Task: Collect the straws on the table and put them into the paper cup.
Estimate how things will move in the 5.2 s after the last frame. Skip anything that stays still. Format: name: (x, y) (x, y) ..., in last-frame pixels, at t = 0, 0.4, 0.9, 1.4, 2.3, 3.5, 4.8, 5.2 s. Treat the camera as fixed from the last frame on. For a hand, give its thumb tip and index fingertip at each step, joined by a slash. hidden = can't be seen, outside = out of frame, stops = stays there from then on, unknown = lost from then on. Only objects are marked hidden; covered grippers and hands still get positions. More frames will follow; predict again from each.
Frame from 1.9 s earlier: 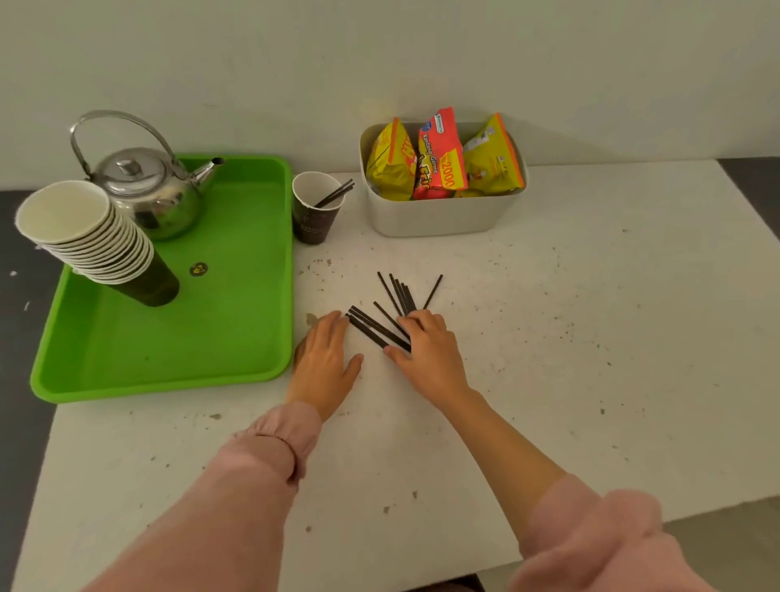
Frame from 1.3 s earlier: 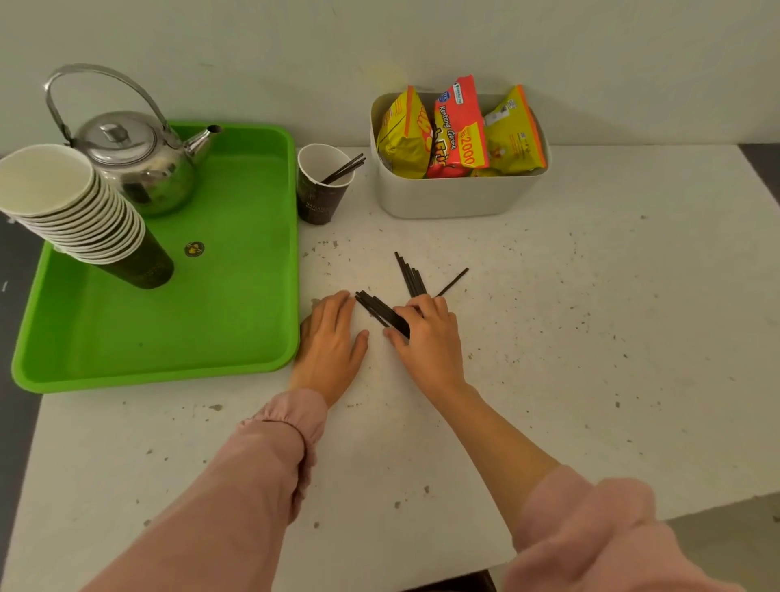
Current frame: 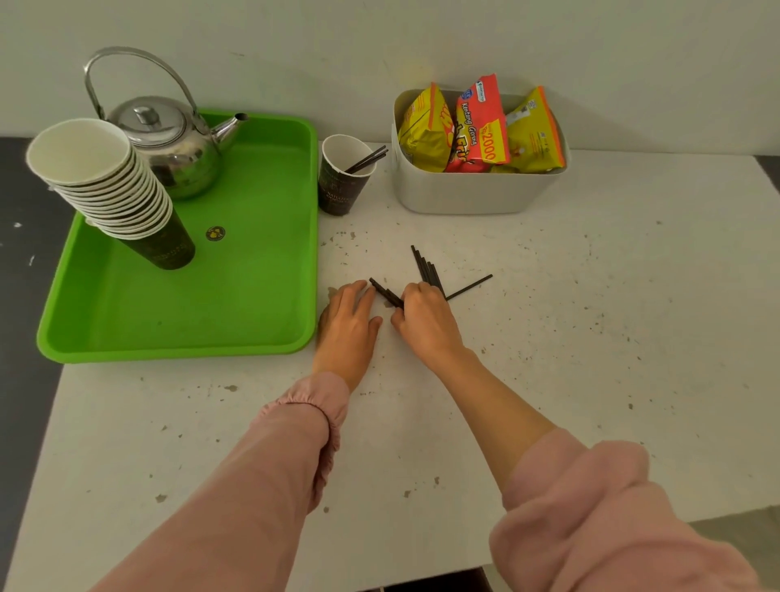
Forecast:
bunch of black straws: (392, 299) (403, 289) (420, 295) (445, 197) (397, 108) (365, 158) (363, 168) (363, 168)
left hand: (373, 321)/(367, 292) (376, 317)/(367, 290) (380, 319)/(368, 291) (376, 167)/(371, 171) (329, 114)/(326, 124) (332, 125)/(331, 142) (300, 111)/(300, 135) (392, 197)/(384, 206)
right hand: (402, 304)/(405, 295) (405, 296)/(411, 292) (411, 283)/(408, 291) (440, 186)/(431, 190) (391, 93)/(389, 111) (352, 140)/(358, 128) (367, 152)/(371, 135) (440, 226)/(450, 215)

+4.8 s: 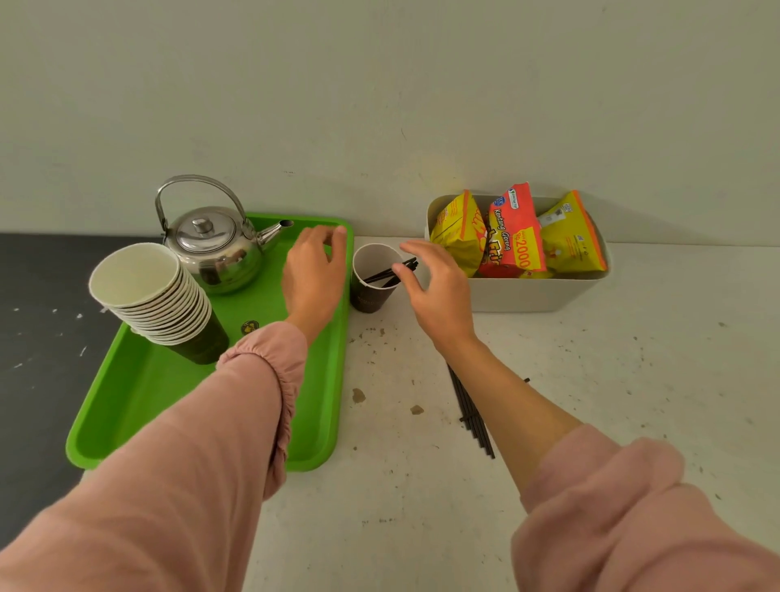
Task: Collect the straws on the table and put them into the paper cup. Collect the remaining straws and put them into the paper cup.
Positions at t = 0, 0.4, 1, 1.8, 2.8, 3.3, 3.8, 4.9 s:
bunch of black straws: (472, 415) (472, 415) (480, 407) (458, 397) (465, 372) (472, 365) (515, 384) (505, 350)
left hand: (337, 226)/(336, 244) (421, 312)/(413, 318) (442, 398)/(429, 358) (438, 408)/(425, 358) (438, 409)/(425, 360) (437, 409)/(426, 360) (435, 391)/(428, 362) (442, 373)/(448, 369)
right hand: (399, 263)/(403, 246) (472, 337)/(483, 324) (460, 406)/(477, 385) (456, 398)/(466, 388) (472, 376)/(475, 373) (473, 364)/(462, 363) (508, 362)/(503, 360) (501, 336)/(488, 333)

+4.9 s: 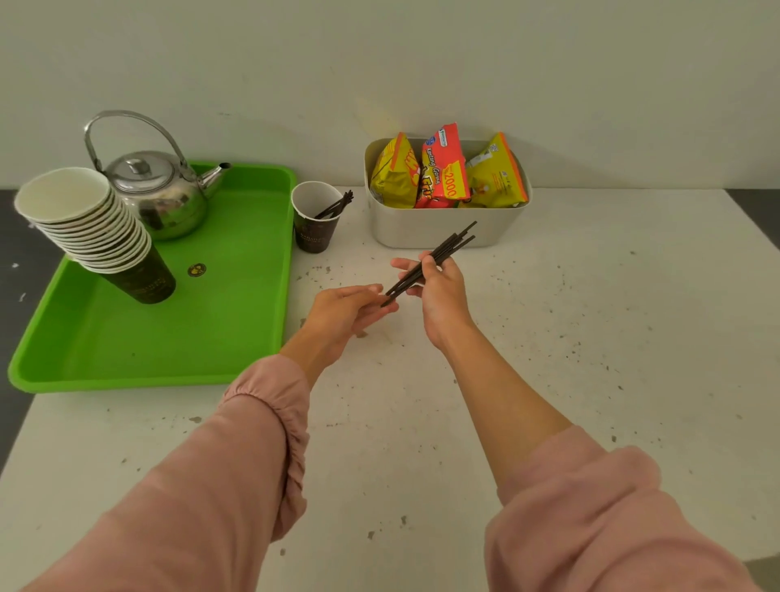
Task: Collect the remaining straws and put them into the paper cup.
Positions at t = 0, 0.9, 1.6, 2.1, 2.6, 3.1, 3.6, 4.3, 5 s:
bunch of black straws: (429, 262) (375, 156) (329, 162) (322, 195) (325, 196) (327, 195) (338, 178) stops
dark paper cup: (316, 217) (316, 217) (316, 217) (316, 217) (314, 213) (315, 214) (325, 197) stops
left hand: (377, 291)/(385, 290) (276, 199)/(278, 207) (297, 190)/(293, 197) (297, 188)/(295, 193) (294, 189)/(292, 195) (295, 196)/(292, 195) (306, 180)/(306, 173) (306, 184)/(304, 179) (303, 180)/(294, 173)
right hand: (429, 255)/(419, 255) (372, 154)/(360, 153) (318, 169)/(318, 175) (311, 178)/(314, 171) (328, 175)/(336, 165) (325, 220)/(324, 211) (333, 195)/(334, 191) stops

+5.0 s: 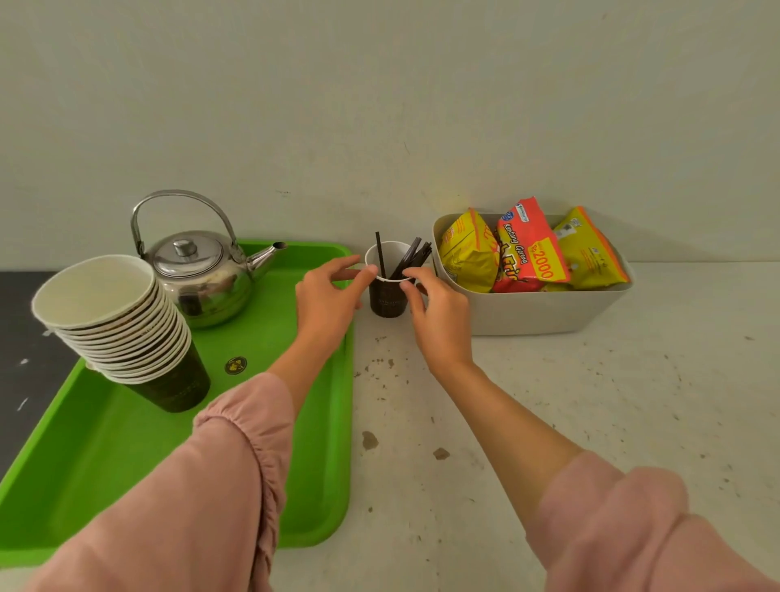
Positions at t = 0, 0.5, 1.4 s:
left hand: (372, 262)/(358, 253) (380, 256)/(369, 240) (380, 253)/(363, 240)
right hand: (406, 280)/(405, 268) (405, 269)/(405, 269) (398, 302)/(408, 283)

